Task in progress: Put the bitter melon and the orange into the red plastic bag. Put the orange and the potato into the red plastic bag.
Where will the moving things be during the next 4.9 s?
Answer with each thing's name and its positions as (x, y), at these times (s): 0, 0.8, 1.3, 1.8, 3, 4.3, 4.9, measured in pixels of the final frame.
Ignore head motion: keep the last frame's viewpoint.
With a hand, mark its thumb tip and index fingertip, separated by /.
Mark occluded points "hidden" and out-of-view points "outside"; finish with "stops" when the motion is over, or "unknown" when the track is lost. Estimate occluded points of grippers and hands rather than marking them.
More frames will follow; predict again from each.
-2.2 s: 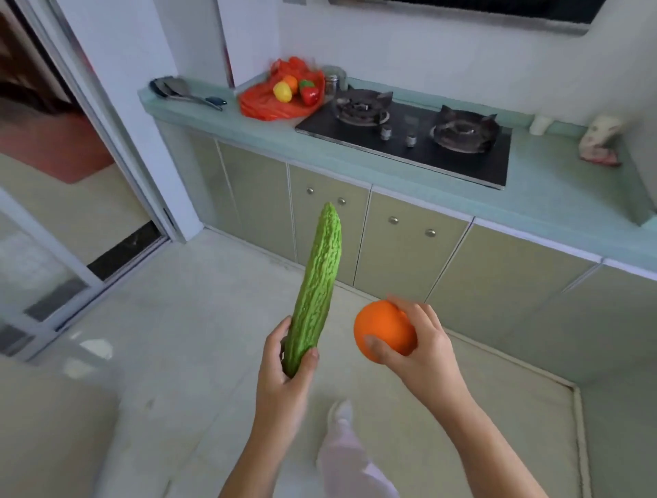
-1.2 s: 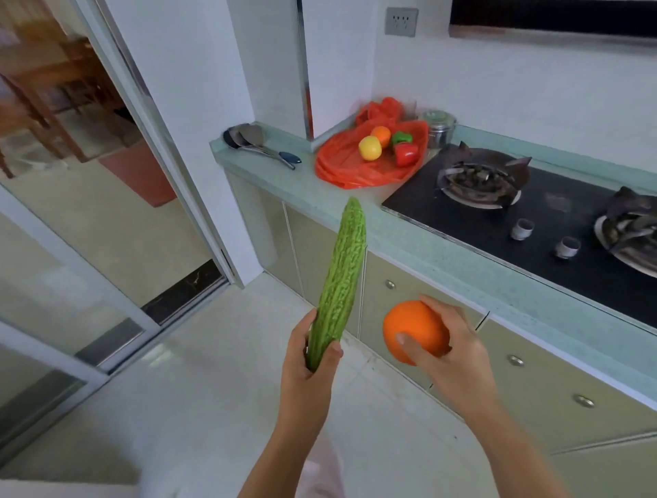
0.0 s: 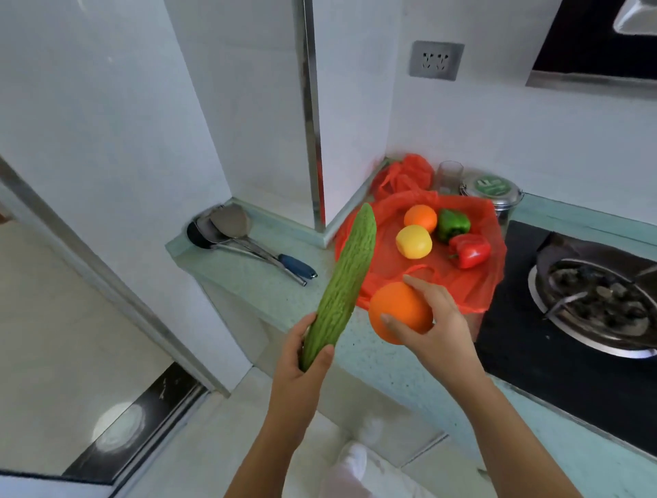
green bitter melon: (343, 286) (379, 233) (384, 237) (385, 244) (386, 240) (386, 240) hidden
orange: (400, 312) (420, 244) (433, 252) (434, 257) (431, 261) (431, 261) hidden
left hand: (330, 347)/(320, 313) (369, 245)/(364, 225) (378, 249)/(373, 229) (383, 262)/(374, 239) (398, 237)/(401, 230) outside unknown
right hand: (382, 317)/(400, 274) (407, 237)/(427, 218) (421, 243)/(441, 227) (419, 252)/(439, 233) (436, 253)/(451, 245) outside unknown

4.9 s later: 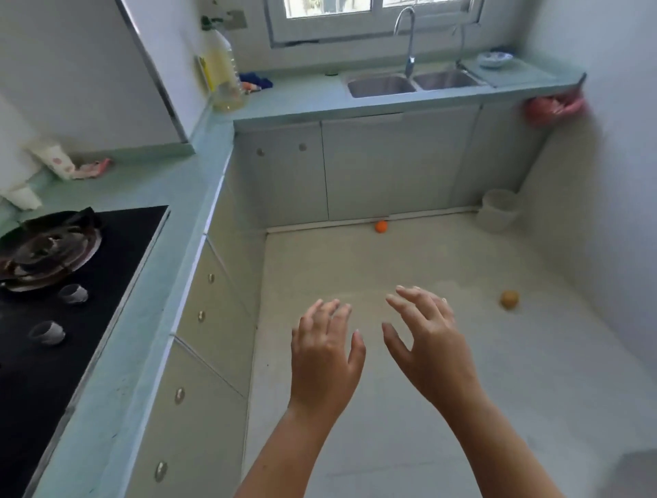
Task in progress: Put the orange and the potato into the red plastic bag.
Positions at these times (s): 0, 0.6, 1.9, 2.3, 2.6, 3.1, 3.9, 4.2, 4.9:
orange: (381, 226) (381, 226) (381, 226) (381, 226) (381, 226) (381, 226) (382, 226) (381, 227) (395, 224)
left hand: (354, 329)/(346, 309) (409, 237)/(406, 228) (449, 129)/(445, 129) (430, 152)/(428, 149) (412, 176)/(411, 172) (394, 211)/(391, 210) (385, 232)/(381, 225) (385, 232)/(380, 225) (399, 228)/(394, 220)
right hand: (387, 321)/(390, 299) (447, 238)/(452, 233) (471, 122)/(472, 124) (452, 143)/(451, 145) (430, 174)/(429, 174) (407, 209)/(406, 207) (397, 224)/(398, 219) (396, 226)/(397, 220) (407, 227)/(407, 220)

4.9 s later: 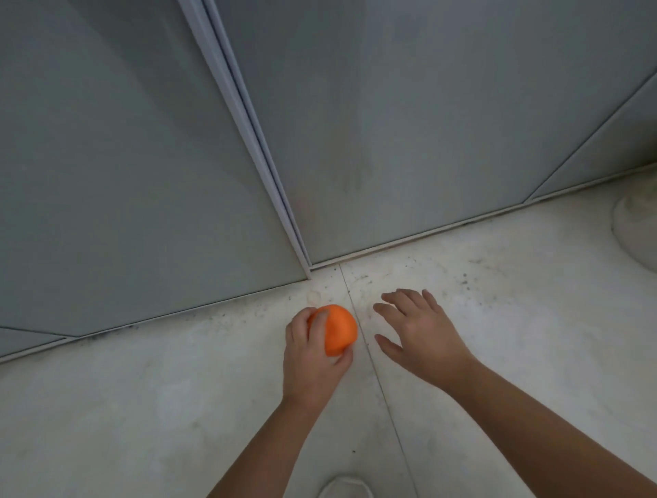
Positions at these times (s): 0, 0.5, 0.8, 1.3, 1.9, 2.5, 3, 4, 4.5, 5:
orange: (333, 330) (513, 385) outside outside outside outside hidden hidden hidden hidden
left hand: (353, 347)/(328, 310) (542, 423)/(517, 354) outside outside outside outside unknown
right hand: (383, 341)/(382, 310) (566, 407)/(579, 371) outside outside outside outside unknown

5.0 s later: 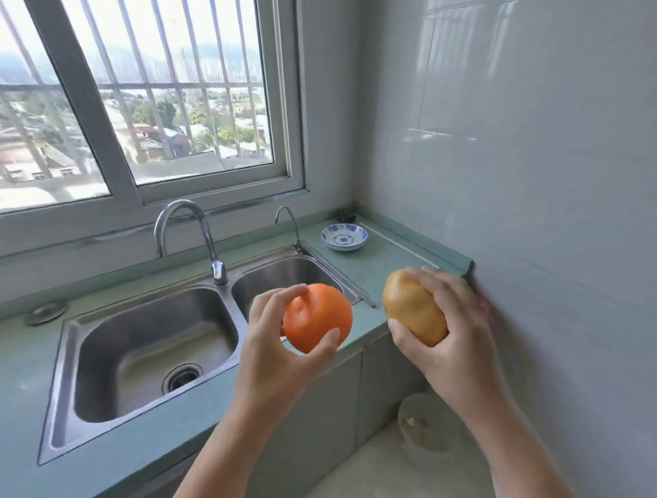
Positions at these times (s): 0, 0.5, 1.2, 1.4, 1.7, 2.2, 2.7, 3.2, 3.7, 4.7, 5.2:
orange: (317, 318) (257, 290) (262, 314) (225, 359) outside hidden hidden hidden hidden hidden hidden
yellow potato: (416, 307) (327, 261) (309, 268) (271, 298) (180, 384) outside hidden hidden hidden hidden hidden
left hand: (337, 338)/(317, 289) (274, 300)/(250, 270) (283, 314)/(239, 301) (252, 351)/(198, 345) (164, 478)/outside unknown
right hand: (390, 319)/(401, 272) (314, 281)/(318, 240) (291, 294)/(284, 252) (256, 329)/(242, 285) (166, 427)/(134, 376) outside unknown

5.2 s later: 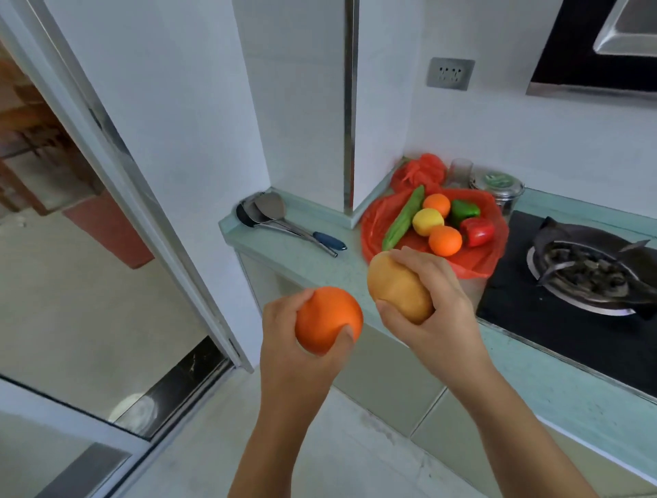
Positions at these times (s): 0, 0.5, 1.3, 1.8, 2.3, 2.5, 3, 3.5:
orange: (328, 320) (375, 232) (424, 216) (423, 225) (420, 230) (419, 232) (417, 235) (420, 227)
yellow potato: (400, 286) (434, 223) (487, 224) (482, 238) (476, 247) (476, 248) (476, 249) (478, 240)
left hand: (351, 335)/(321, 288) (391, 242)/(374, 213) (434, 219)/(423, 207) (432, 229)/(422, 218) (429, 235)/(421, 222) (428, 239)/(422, 224) (428, 245)/(424, 227) (427, 227)/(425, 223)
right hand: (378, 304)/(385, 253) (415, 235)/(428, 201) (471, 227)/(490, 209) (467, 241)/(485, 225) (462, 251)/(479, 233) (461, 253)/(479, 234) (461, 254)/(481, 236) (466, 242)/(483, 229)

